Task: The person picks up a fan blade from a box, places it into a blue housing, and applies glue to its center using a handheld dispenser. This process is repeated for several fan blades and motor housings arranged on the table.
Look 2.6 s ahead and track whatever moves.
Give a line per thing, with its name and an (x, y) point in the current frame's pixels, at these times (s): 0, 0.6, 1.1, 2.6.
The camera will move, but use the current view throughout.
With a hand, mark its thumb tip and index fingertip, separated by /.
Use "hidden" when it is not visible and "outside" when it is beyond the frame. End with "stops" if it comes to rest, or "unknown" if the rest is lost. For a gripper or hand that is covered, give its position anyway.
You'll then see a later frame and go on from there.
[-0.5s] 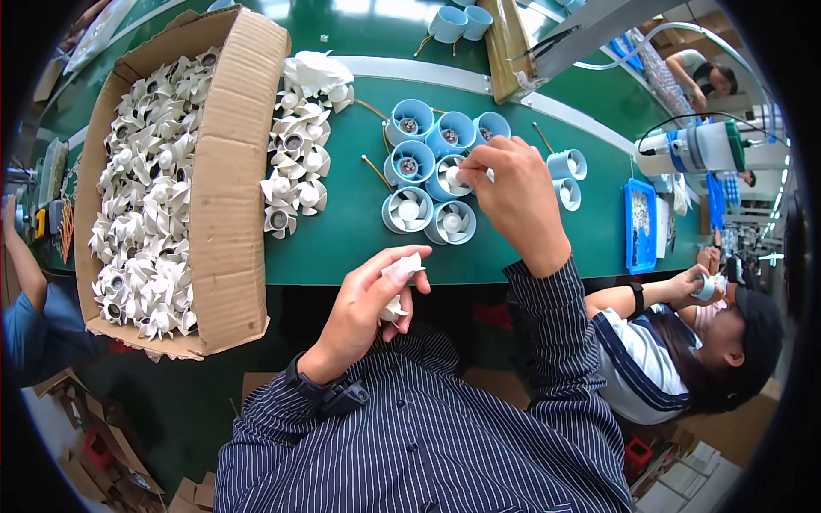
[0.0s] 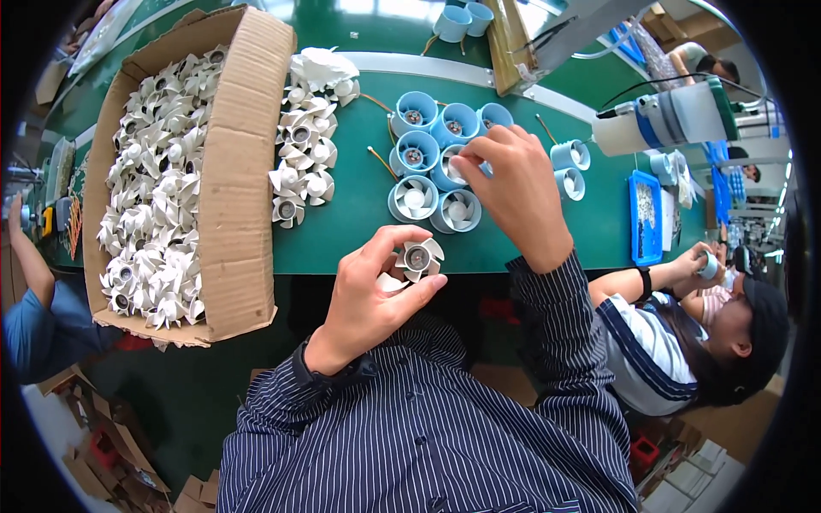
white plastic fan blade: (418, 258) (432, 153) (415, 154) (418, 151)
white plastic fan blade: (390, 282) (384, 282) (389, 256) (490, 125)
left hand: (437, 280)/(426, 234) (397, 249)/(413, 230) (408, 263)/(399, 223) (439, 230)/(403, 134)
right hand: (468, 163)/(472, 154) (454, 147)/(459, 141) (426, 151)/(431, 144) (499, 125)/(506, 115)

